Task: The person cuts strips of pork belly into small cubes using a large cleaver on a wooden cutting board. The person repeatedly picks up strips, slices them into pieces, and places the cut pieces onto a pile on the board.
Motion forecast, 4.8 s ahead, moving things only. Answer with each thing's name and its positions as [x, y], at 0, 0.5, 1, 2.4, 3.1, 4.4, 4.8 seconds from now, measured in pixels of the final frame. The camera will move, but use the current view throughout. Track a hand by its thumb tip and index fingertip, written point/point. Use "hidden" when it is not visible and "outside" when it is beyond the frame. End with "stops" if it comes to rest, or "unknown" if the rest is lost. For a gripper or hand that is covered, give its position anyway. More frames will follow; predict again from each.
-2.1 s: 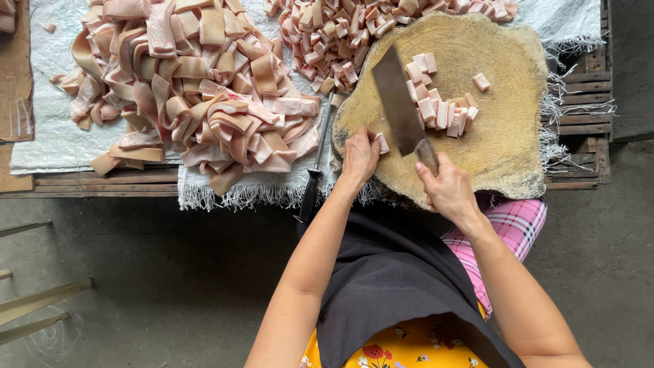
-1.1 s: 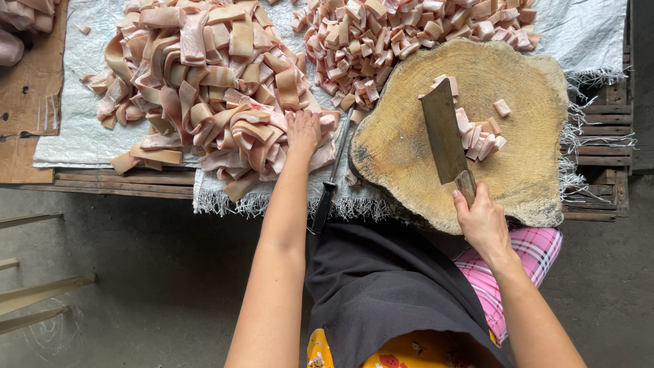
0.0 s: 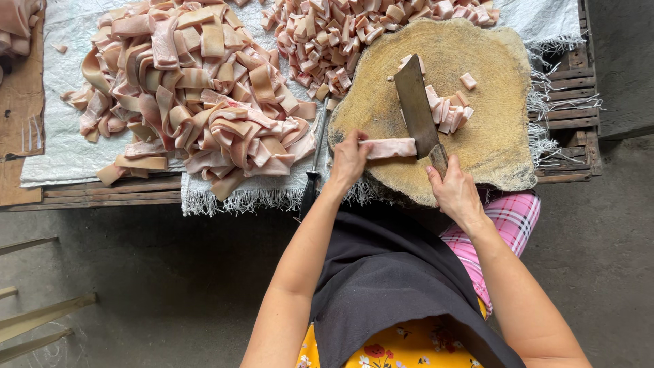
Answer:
large cleaver with wooden handle: [419, 116] [418, 77] [406, 71] [367, 110] [365, 118] [421, 120] [428, 116]
pork belly strip: [388, 148] [365, 143] [367, 143] [369, 139] hidden hidden hidden
pork belly strip: [300, 147] [300, 147] [300, 147] [300, 147] [300, 147] [297, 131] [292, 111]
left hand: [370, 142]/[366, 140] [346, 146]/[342, 142] [352, 143]/[347, 141] [357, 139]/[354, 133] [274, 137]/[272, 129] [307, 138]/[301, 123] [292, 111]/[285, 110]
right hand: [428, 166]/[445, 167] [425, 154]/[441, 147] [423, 144]/[434, 148] [392, 166]/[410, 156] [392, 176]/[403, 172] [432, 173]/[451, 172] [438, 169]/[454, 173]

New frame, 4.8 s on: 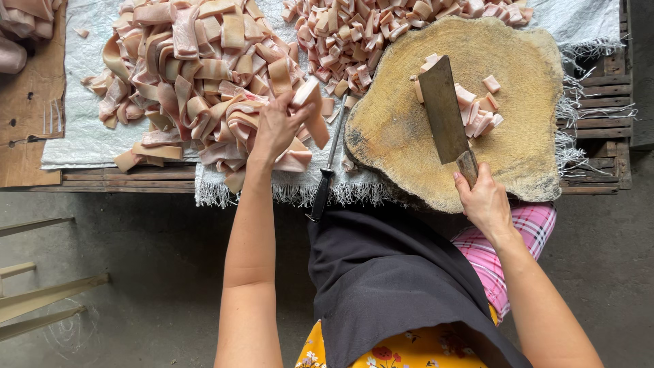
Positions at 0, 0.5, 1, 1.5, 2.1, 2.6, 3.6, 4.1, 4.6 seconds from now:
large cleaver with wooden handle: [448, 119] [442, 119] [434, 121] [397, 115] [398, 87] [442, 72] [407, 120] [388, 121] [386, 114]
pork belly strip: [311, 108] [393, 136] [381, 141] [374, 147] [376, 142] [381, 141] [380, 143] [380, 144] [385, 144]
left hand: [309, 109]/[302, 107] [365, 143]/[362, 140] [361, 147]/[358, 146] [354, 149]/[349, 148] [357, 146]/[355, 146] [367, 142]/[363, 140] [374, 139]/[369, 138] [374, 136]/[369, 136] [365, 134]/[359, 129]
right hand: [456, 173]/[471, 178] [452, 173]/[469, 177] [446, 176]/[459, 175] [413, 165]/[429, 158] [416, 159]/[428, 158] [449, 147]/[461, 146] [427, 174]/[439, 172] [409, 173]/[424, 167] [405, 174]/[422, 164]

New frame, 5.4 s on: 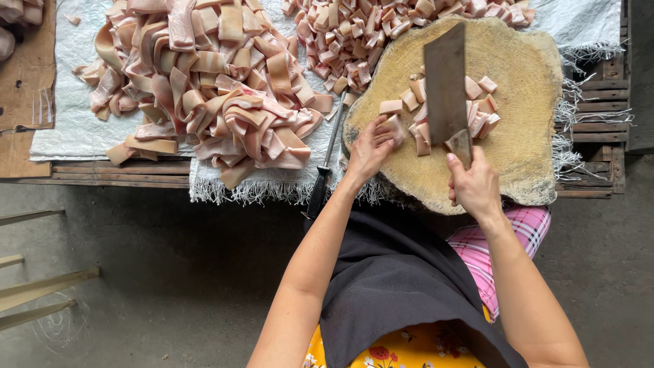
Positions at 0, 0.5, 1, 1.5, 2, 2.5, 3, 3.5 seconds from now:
large cleaver with wooden handle: [448, 94] [395, 134] [445, 116] [448, 122] [446, 120] [447, 119] [450, 117] [440, 107]
long pork belly strip: hidden hidden hidden hidden hidden [311, 83] [415, 133] [399, 136]
left hand: [391, 141]/[385, 118] [332, 103]/[330, 94] [306, 107]/[302, 97] [265, 91]/[260, 95] [286, 109]/[283, 101] [284, 66]/[291, 66] [409, 185]/[419, 151] [362, 148]/[343, 150]
right hand: [449, 155]/[454, 161] [417, 186]/[430, 176] [453, 169]/[472, 168] [456, 175]/[469, 176] [453, 173]/[471, 171] [454, 173]/[471, 177] [457, 173]/[473, 173] [447, 179]/[455, 174]

